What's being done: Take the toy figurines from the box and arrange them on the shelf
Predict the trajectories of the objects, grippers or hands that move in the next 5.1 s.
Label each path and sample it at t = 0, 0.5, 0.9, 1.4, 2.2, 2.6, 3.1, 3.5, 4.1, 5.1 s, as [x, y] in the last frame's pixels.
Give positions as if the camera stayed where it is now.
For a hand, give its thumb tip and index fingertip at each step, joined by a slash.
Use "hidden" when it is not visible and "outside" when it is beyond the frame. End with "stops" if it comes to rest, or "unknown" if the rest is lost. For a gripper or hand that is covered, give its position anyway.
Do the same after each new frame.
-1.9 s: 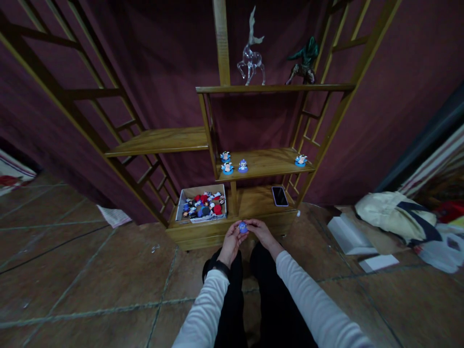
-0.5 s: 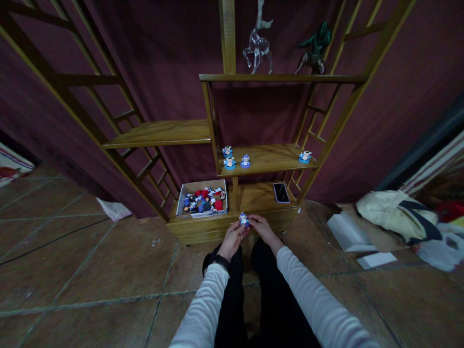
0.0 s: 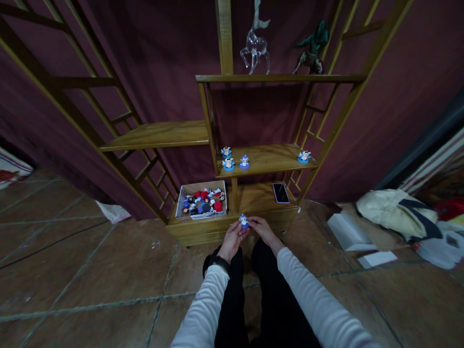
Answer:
left hand: [242, 225]/[243, 222] [244, 226]/[243, 222] [244, 226]/[243, 222] [243, 225]/[243, 224] [241, 224]/[239, 216] [240, 222]/[240, 218] [238, 221]/[238, 220] [244, 225]/[242, 219] [249, 229]/[246, 220] [255, 231]/[252, 222]

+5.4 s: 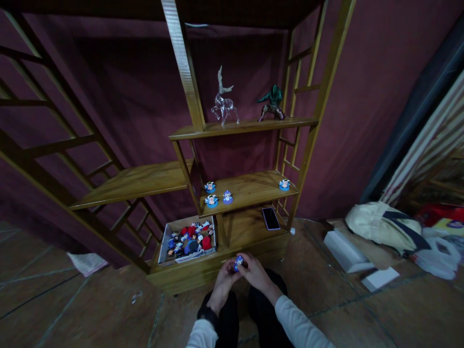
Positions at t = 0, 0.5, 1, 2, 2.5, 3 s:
purple and white figurine on a purple base: [238, 263] [235, 262] [243, 233] [247, 245] [248, 248] [247, 254]
left hand: [245, 273]/[240, 263] [243, 270]/[240, 261] [249, 242]/[245, 233] [253, 258]/[246, 249] [253, 258]/[245, 247] [250, 265]/[246, 250]
right hand: [240, 268]/[235, 257] [242, 262]/[238, 252] [257, 271]/[248, 264] [255, 248]/[253, 249] [253, 252]/[251, 246] [250, 259]/[248, 249]

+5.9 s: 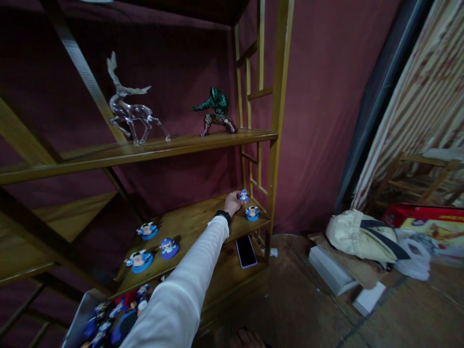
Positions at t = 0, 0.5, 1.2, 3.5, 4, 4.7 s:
purple and white figurine on a purple base: [243, 196] [239, 197] [215, 231] [167, 226] stops
left hand: [247, 204]/[244, 196] [245, 203]/[240, 198] [222, 241]/[218, 231] unknown

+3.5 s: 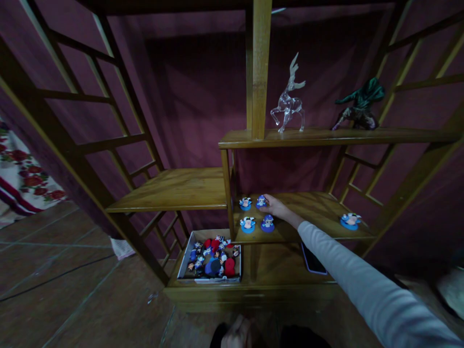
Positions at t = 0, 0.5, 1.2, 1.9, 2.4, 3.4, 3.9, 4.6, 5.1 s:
right hand: [260, 210]/[260, 202] [259, 210]/[259, 201] [291, 217]/[288, 206] [247, 312]/[244, 312] [236, 294]/[232, 295] [229, 282]/[225, 284] [232, 281]/[227, 283] [233, 280]/[229, 280] [232, 280]/[227, 279]

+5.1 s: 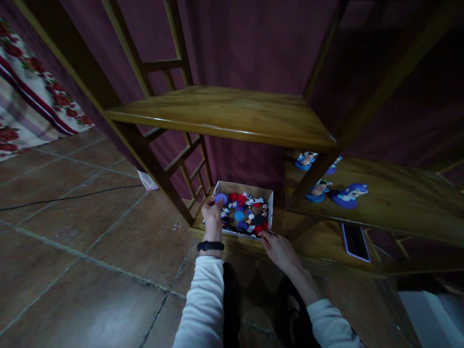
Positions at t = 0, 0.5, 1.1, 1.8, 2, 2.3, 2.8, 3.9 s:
round purple figurine base: [220, 199] [203, 198] [210, 197] [231, 199] [242, 208] [253, 217] [252, 218] [290, 297]
small white and purple duck figurine: hidden hidden hidden [255, 217] [264, 222] [267, 223] [267, 221] [308, 295]
left hand: [224, 200]/[220, 198] [207, 197]/[200, 198] [213, 198]/[208, 195] [231, 199]/[231, 195] [241, 206]/[241, 203] [253, 217]/[253, 213] [250, 213]/[251, 213] [285, 288]/[289, 289]
right hand: [264, 240]/[258, 237] [255, 215]/[249, 213] [256, 208]/[252, 210] [258, 218]/[255, 217] [266, 224]/[260, 221] [269, 226]/[265, 223] [268, 222]/[266, 216] [306, 307]/[304, 285]

